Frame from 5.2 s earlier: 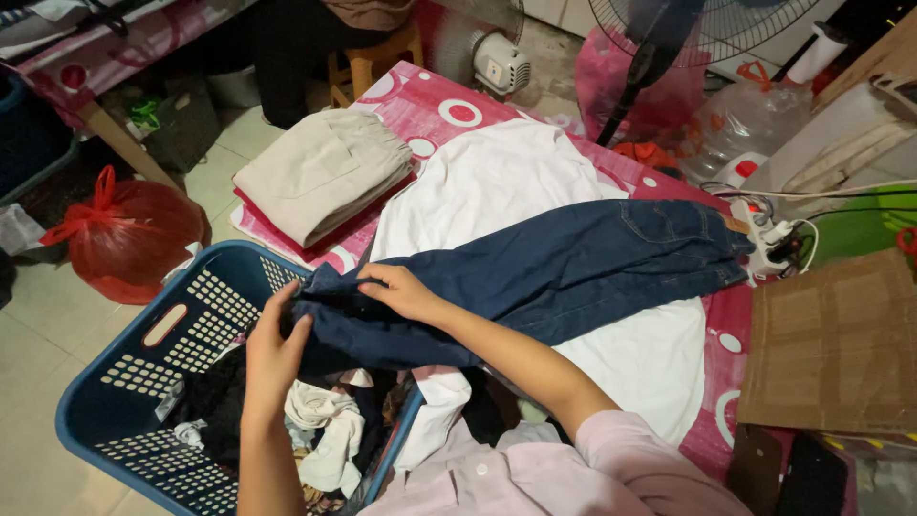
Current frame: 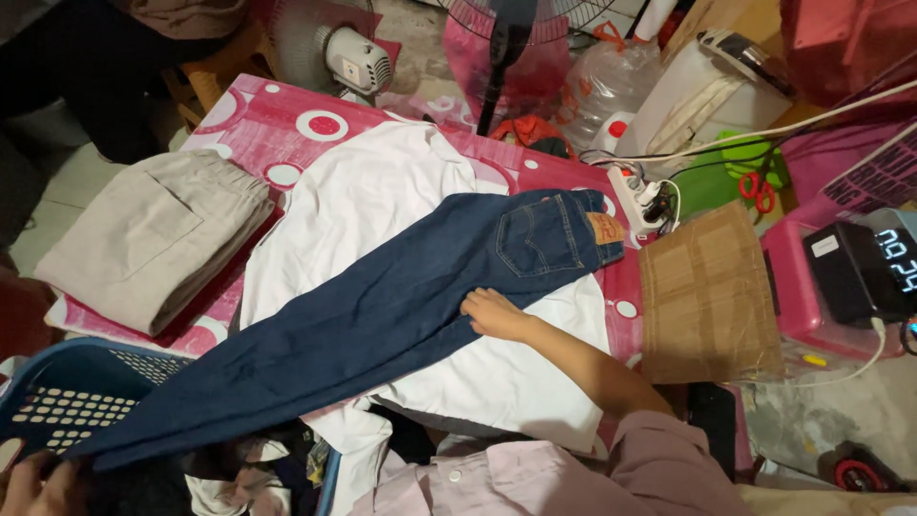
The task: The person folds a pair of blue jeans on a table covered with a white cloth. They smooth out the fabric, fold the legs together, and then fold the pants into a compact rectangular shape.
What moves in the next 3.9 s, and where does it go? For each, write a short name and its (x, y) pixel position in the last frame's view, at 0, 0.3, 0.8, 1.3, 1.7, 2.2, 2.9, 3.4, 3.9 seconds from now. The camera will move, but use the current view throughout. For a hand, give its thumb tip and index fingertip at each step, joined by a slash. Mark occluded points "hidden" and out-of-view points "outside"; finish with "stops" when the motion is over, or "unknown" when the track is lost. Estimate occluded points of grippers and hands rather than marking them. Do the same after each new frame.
blue jeans: (380, 312) (379, 313) (335, 285) (382, 329) (383, 325) (379, 314) (375, 324) stops
right hand: (471, 325)/(465, 316) (475, 314)/(467, 313) (503, 240)/(500, 236) (519, 316)/(507, 307) (543, 294)/(536, 286) (546, 280)/(541, 273) (550, 298)/(543, 288) (589, 253)/(580, 257) (584, 204)/(572, 203)

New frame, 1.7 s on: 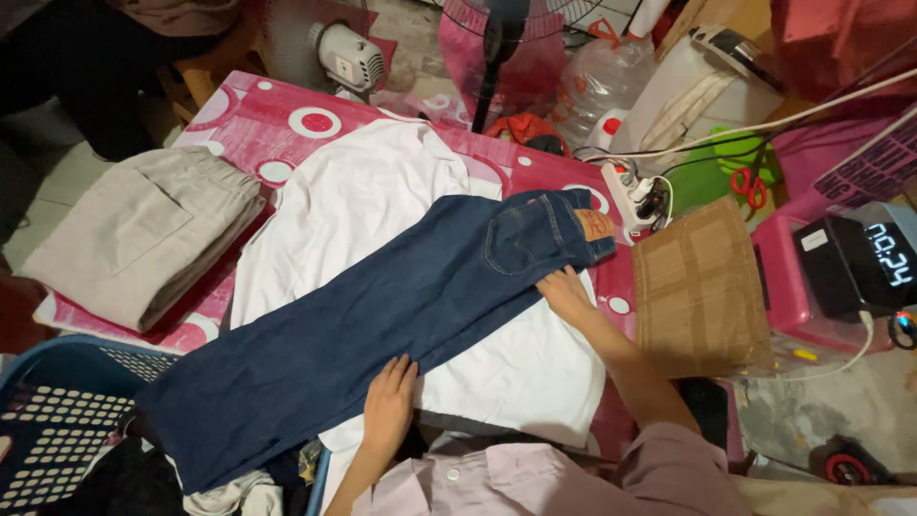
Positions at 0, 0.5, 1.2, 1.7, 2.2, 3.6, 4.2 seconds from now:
blue jeans: (380, 322) (376, 312) (372, 322) (372, 327) (377, 326) (439, 275) (400, 303)
left hand: (406, 389)/(411, 363) (423, 362)/(414, 354) (429, 383)/(425, 372) (419, 386)/(418, 371) (419, 385)/(418, 365) (211, 447)/(188, 445) (282, 438)/(277, 428)
right hand: (540, 290)/(533, 282) (543, 275)/(538, 269) (547, 294)/(540, 284) (586, 249)/(577, 253) (580, 199)/(569, 198) (653, 57)/(653, 63) (609, 239)/(594, 241)

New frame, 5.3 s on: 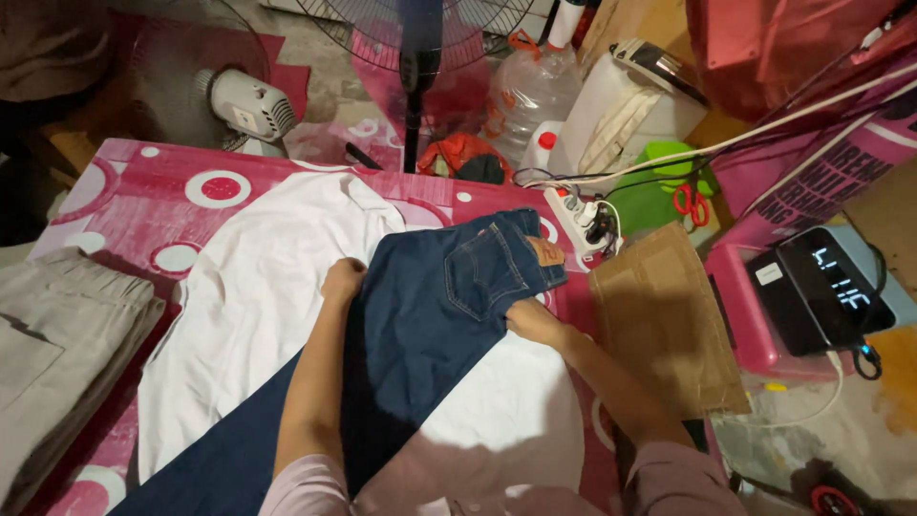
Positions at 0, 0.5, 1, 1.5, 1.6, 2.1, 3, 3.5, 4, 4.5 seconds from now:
blue jeans: (387, 358) (385, 359) (385, 360) (385, 363) (384, 361) (378, 361) (396, 350) (388, 350) (354, 393) (353, 408)
left hand: (367, 272)/(366, 272) (366, 269)/(361, 268) (368, 269)/(366, 271) (368, 267)/(364, 267) (367, 263)/(359, 264) (354, 307)/(340, 308) (390, 234)/(382, 238) (335, 328)/(320, 325) (281, 395)/(260, 397) (264, 425)/(244, 424)
right hand: (506, 321)/(495, 310) (514, 315)/(498, 302) (500, 321)/(482, 300) (507, 319)/(496, 297) (513, 317)/(507, 298) (558, 252)/(562, 252) (501, 236)/(506, 208) (485, 236)/(483, 208) (418, 437)/(389, 415) (390, 492)/(378, 484)

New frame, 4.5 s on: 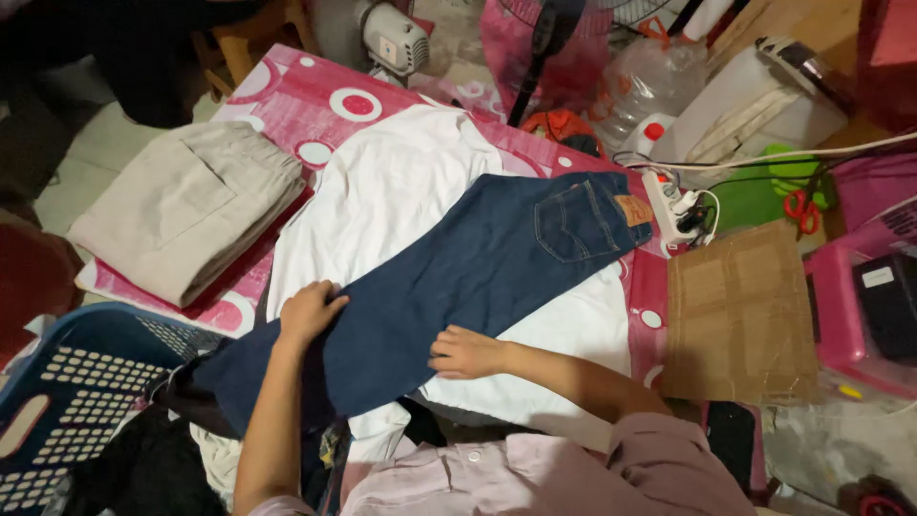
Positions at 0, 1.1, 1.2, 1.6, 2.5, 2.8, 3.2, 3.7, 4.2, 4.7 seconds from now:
blue jeans: (423, 301) (447, 289) (450, 290) (456, 286) (435, 302) (430, 306) (434, 308) (424, 309) (419, 315) (427, 314)
left hand: (348, 295)/(331, 291) (496, 218)/(493, 199) (499, 210)/(485, 194) (486, 191)/(491, 174) (362, 293)/(352, 282) (273, 359)/(269, 340) (178, 403)/(176, 390) (234, 385)/(230, 381) (254, 372)/(248, 370) (325, 342)/(307, 327)
right hand: (441, 373)/(433, 364) (526, 246)/(529, 221) (525, 246)/(528, 222) (525, 247)/(529, 223) (508, 243)/(508, 227) (505, 243)/(506, 227) (513, 239)/(505, 225) (508, 236)/(505, 228) (460, 263)/(457, 253) (487, 241)/(494, 243)

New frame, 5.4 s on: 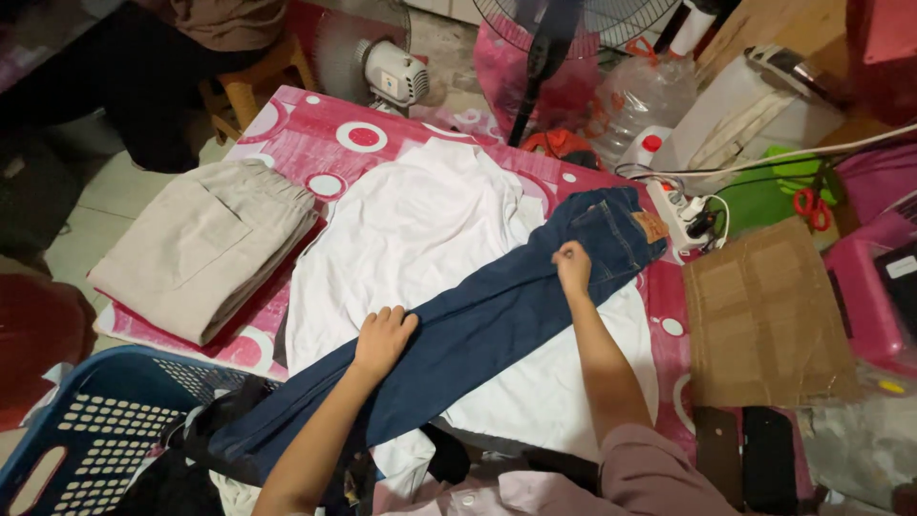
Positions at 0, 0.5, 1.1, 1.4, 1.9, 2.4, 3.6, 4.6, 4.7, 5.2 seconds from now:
blue jeans: (458, 330) (473, 336) (485, 317) (498, 314) (480, 323) (460, 340) (453, 356) (451, 360) stops
left hand: (404, 330)/(407, 322) (500, 310)/(496, 268) (495, 211)/(489, 208) (524, 222)/(519, 210) (559, 290)/(559, 285) (557, 302)/(559, 280) (250, 440)/(250, 430) (277, 444)/(258, 426) (292, 426)/(281, 405) (289, 430)/(288, 427)
right hand: (555, 253)/(559, 248) (551, 244)/(560, 244) (557, 243)/(563, 225) (554, 243)/(557, 226) (565, 244)/(563, 233) (557, 259)/(550, 250) (531, 307)/(534, 292) (528, 308)/(522, 289) (526, 308)/(520, 290) (534, 306)/(532, 296)

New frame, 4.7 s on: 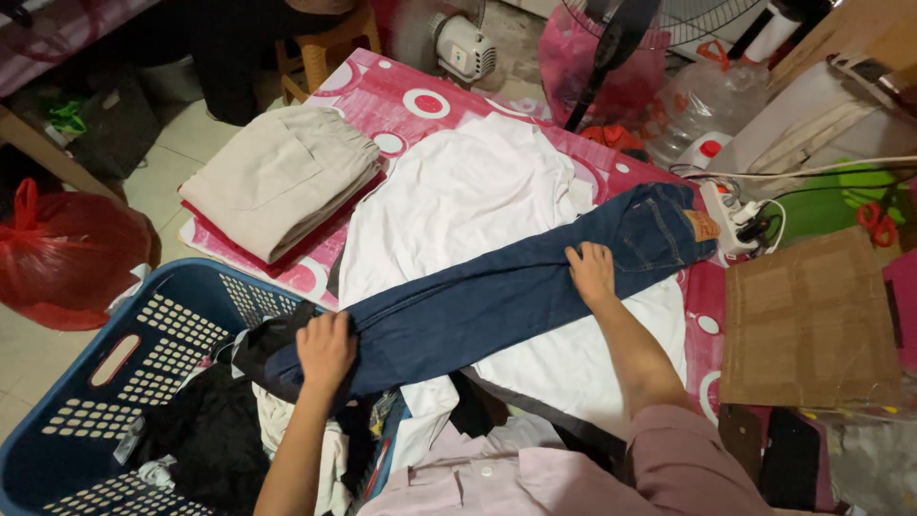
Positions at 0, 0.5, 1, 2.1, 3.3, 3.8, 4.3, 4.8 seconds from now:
blue jeans: (494, 301) (490, 304) (491, 304) (549, 270) (551, 253) (550, 255) (559, 249) (561, 249)
left hand: (348, 334)/(341, 312) (344, 338)/(343, 335) (331, 333)/(318, 321) (465, 221)/(470, 233) (477, 246)/(470, 246) (476, 242)/(471, 245) (467, 248)/(453, 250) (466, 250)/(450, 254)
right hand: (569, 266)/(566, 247) (577, 265)/(577, 255) (548, 280)/(548, 263) (449, 311)/(453, 280) (583, 242)/(593, 214) (573, 218)/(574, 210) (570, 197)/(576, 190) (578, 188)/(584, 181)

